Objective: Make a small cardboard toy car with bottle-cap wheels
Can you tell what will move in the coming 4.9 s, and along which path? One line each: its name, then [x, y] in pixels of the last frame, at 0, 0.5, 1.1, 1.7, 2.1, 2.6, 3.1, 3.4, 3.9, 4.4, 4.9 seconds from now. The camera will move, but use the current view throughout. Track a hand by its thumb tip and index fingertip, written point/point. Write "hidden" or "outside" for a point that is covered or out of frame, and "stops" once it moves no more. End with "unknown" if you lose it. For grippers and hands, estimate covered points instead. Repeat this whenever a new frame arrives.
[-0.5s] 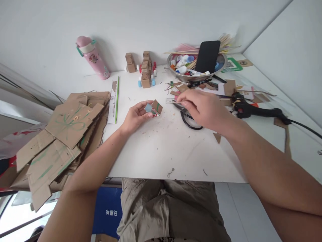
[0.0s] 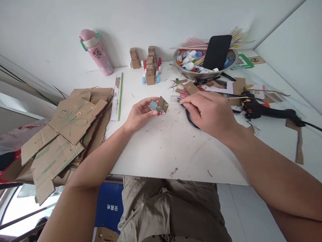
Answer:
small folded cardboard car body: [159, 106] [164, 111] [164, 110] [165, 108] [160, 111] [156, 110] [156, 108] [155, 108] [151, 103] [155, 103] [156, 103]
black scissors: [190, 117] [190, 117] [190, 117] [190, 117] [190, 117] [190, 117] [190, 117] [194, 118] [183, 121] [171, 125] [189, 123]
thin wooden skewer: [180, 104] [174, 109] [172, 109] [173, 107] [168, 110] [167, 107] [165, 105] [165, 104] [161, 96] [163, 97] [164, 98]
brown cardboard scrap: hidden hidden hidden hidden hidden [203, 106] [240, 85] stops
left hand: [159, 112]/[158, 101] [164, 119]/[163, 104] [165, 118]/[163, 101] [156, 108]/[154, 107] [151, 111]/[152, 113] [149, 110]/[148, 112] [148, 109]/[147, 111] [148, 108]/[147, 110] [144, 105]/[143, 108] [147, 105]/[146, 108] [147, 105]/[146, 108]
right hand: [184, 102]/[174, 106] [180, 107]/[170, 109] [180, 107]/[174, 113] [179, 107]/[174, 111] [178, 104]/[175, 108] [190, 116]/[199, 110] [200, 102]/[206, 105] [191, 118]/[202, 121] [181, 115]/[195, 121] [171, 104]/[175, 125] [173, 102]/[179, 126]

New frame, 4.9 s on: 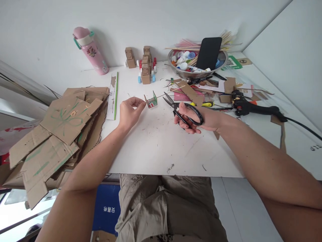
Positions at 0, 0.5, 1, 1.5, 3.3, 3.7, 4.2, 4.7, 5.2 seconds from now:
small folded cardboard car body: [151, 101] [157, 105] [156, 105] [156, 105] [165, 116] [154, 109] [152, 109] [151, 108] [153, 106]
black scissors: [183, 112] [180, 111] [178, 111] [179, 111] [189, 126] [201, 117] [209, 115] stops
thin wooden skewer: [159, 97] [160, 102] [159, 102] [159, 102] [166, 114] [156, 106] [154, 107] [153, 109] [154, 105]
left hand: [143, 103]/[142, 107] [148, 106]/[146, 110] [147, 106]/[146, 111] [147, 106]/[146, 111] [157, 115]/[155, 119] [147, 109]/[147, 112] [144, 112]/[145, 107] [144, 111]/[142, 113] [143, 109]/[143, 111]
right hand: [168, 99]/[174, 123] [169, 99]/[172, 122] [163, 98]/[174, 120] [168, 99]/[174, 120] [176, 130]/[195, 137] [199, 118]/[205, 125] [168, 110]/[166, 107] [163, 107]/[159, 111] [161, 105]/[156, 103]

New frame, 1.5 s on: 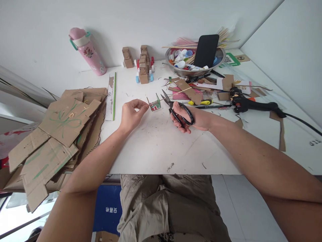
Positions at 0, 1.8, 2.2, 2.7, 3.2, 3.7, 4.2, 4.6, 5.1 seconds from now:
small folded cardboard car body: [154, 104] [164, 116] [152, 108] [151, 109] [150, 108] [151, 105] [152, 106] stops
black scissors: [177, 110] [188, 124] [200, 115] [208, 113] stops
thin wooden skewer: [157, 101] [165, 114] [154, 106] [153, 107] [152, 108] [152, 105] stops
left hand: [146, 106]/[144, 110] [156, 114]/[154, 118] [146, 109]/[145, 112] [143, 111]/[144, 107] [143, 111]/[141, 113] [142, 109]/[142, 111] stops
right hand: [166, 98]/[172, 119] [175, 129]/[195, 136] [198, 117]/[204, 124] [167, 109]/[165, 106] [161, 106]/[158, 110] [159, 104]/[155, 102] stops

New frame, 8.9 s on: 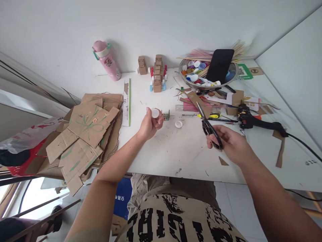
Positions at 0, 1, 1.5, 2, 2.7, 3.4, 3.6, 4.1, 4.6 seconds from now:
black scissors: [208, 128] [175, 126] [175, 127] [174, 126] [176, 129] [172, 128] [172, 126] [174, 125] [190, 111]
left hand: [146, 95]/[156, 117] [143, 101]/[154, 121] [144, 99]/[152, 123] [145, 99]/[151, 123] [147, 98]/[153, 123] [146, 100]/[152, 124] [142, 100]/[152, 125] [148, 99]/[153, 123] [170, 133]/[160, 131]
right hand: [204, 130]/[203, 133] [173, 128]/[173, 123] [170, 128]/[173, 127] [172, 129]/[173, 124] [169, 135]/[173, 130] [170, 131]/[172, 127] [170, 128]/[170, 130] [171, 130]/[171, 127] [181, 118]/[186, 116]

